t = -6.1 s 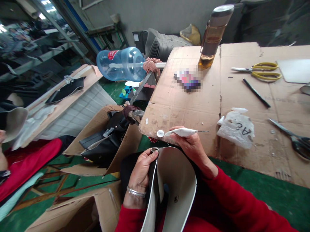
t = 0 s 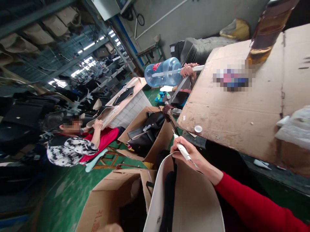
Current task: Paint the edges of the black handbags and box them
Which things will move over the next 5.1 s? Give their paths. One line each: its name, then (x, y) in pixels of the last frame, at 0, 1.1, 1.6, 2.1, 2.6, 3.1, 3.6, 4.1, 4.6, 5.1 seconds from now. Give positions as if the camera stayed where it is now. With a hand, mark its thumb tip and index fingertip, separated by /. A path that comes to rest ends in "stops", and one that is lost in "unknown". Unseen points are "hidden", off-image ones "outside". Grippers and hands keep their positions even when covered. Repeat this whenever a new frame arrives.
white edge-paint applicator: (183, 151) (187, 155) (212, 154) (230, 127) (223, 129) (230, 123) (229, 130) (227, 131) (227, 130) (230, 128)
black handbag with cream lining: (180, 197) (188, 196) (191, 190) (198, 176) (202, 172) (203, 169) (205, 172) (206, 175) stops
left hand: (95, 208)/(108, 195) (179, 162)/(178, 160) (176, 155)/(177, 154) (192, 145)/(191, 146) (197, 142)/(196, 144) (199, 142)/(198, 143) (202, 146)/(200, 146) (203, 146)/(203, 146) (204, 150)/(206, 151) (198, 144)/(197, 143)
right hand: (173, 153)/(178, 147) (174, 156)/(181, 152) (195, 145)/(195, 136) (212, 126)/(214, 125) (207, 129)/(208, 130) (213, 124)/(213, 127) (213, 134)/(214, 136) (212, 135)/(214, 139) (213, 135)/(215, 142) (212, 128)/(212, 129)

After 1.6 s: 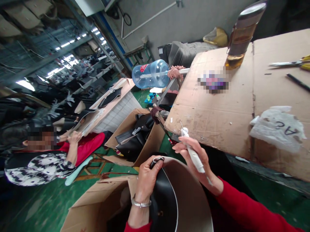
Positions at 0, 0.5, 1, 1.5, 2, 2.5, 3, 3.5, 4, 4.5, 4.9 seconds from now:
white edge-paint applicator: (195, 158) (211, 130) (205, 131) (211, 126) (210, 133) (209, 133) (208, 133) (211, 130) (205, 133) (207, 129) (208, 133)
black handbag with cream lining: (177, 197) (184, 181) (188, 175) (189, 173) (191, 176) (191, 178) stops
left hand: (162, 160)/(164, 159) (178, 149)/(177, 150) (182, 146)/(182, 147) (185, 145)/(184, 146) (187, 149)/(186, 149) (188, 149)/(188, 149) (189, 153)/(191, 154) (183, 147)/(183, 146) stops
right hand: (180, 150)/(179, 141) (195, 129)/(197, 128) (191, 132)/(193, 132) (197, 127)/(197, 130) (196, 137)/(197, 139) (196, 138)/(197, 142) (196, 138)/(199, 145) (196, 131)/(196, 132) (191, 134)/(192, 133) (194, 131)/(194, 131) (195, 138)/(197, 142)

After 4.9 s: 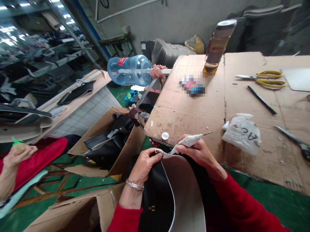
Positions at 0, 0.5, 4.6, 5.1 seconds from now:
white edge-paint applicator: (189, 140) (189, 140) (134, 181) (92, 198)
black handbag with cream lining: (172, 193) (172, 194) (96, 131) (96, 131)
large open cardboard box: (82, 213) (82, 213) outside outside
left hand: (165, 154)/(164, 155) (167, 155)/(167, 155) outside/(108, 228) outside/(116, 228)
right hand: (177, 147)/(179, 150) (176, 148)/(177, 150) (118, 183)/(118, 176) (90, 205)/(87, 196)

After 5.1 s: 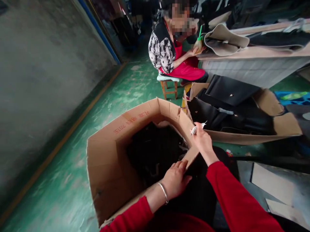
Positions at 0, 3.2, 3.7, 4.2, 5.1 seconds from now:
white edge-paint applicator: (196, 129) hidden hidden hidden outside
large open cardboard box: (143, 158) outside stops

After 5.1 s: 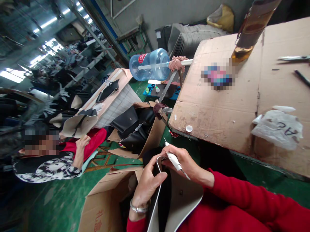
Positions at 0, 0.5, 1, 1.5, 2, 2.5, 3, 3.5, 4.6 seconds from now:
white edge-paint applicator: (174, 160) (178, 154) (189, 150) (217, 129) (210, 129) (219, 126) (219, 127) stops
black handbag with cream lining: (172, 197) (177, 191) (185, 180) (192, 169) (193, 165) (195, 167) (198, 171) (200, 173) (193, 175)
left hand: (167, 169)/(165, 154) (170, 161)/(169, 159) (177, 152)/(176, 152) (190, 144)/(187, 148) (191, 138)/(188, 140) (195, 141)/(192, 140) (199, 145)/(196, 144) (200, 146)/(198, 146) (192, 147)/(189, 149)
right hand: (163, 162)/(164, 158) (166, 158)/(169, 149) (179, 145)/(178, 143) (202, 127)/(202, 127) (197, 130)/(197, 129) (205, 127)/(204, 129) (206, 131)/(205, 134) (206, 131)/(205, 136) (204, 127)/(203, 129)

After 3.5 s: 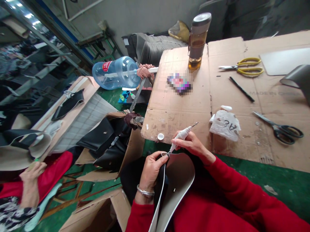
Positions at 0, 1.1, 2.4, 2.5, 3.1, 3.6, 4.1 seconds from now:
white edge-paint applicator: (183, 135) (182, 134) (183, 136) (183, 136) (178, 151) (187, 140) (189, 139)
black handbag with cream lining: (172, 187) (167, 189) (169, 185) (169, 185) (164, 186) (161, 188) (152, 195)
left hand: (170, 156)/(169, 156) (164, 158)/(163, 161) (162, 153)/(161, 153) (162, 152)/(161, 153) (157, 150)/(155, 151) (149, 154)/(148, 155) (138, 165)/(138, 162)
right hand: (172, 141)/(174, 145) (171, 136)/(171, 137) (172, 144)/(173, 145) (172, 144)/(173, 145) (167, 160)/(163, 154) (173, 142)/(170, 137) (175, 139)/(173, 133)

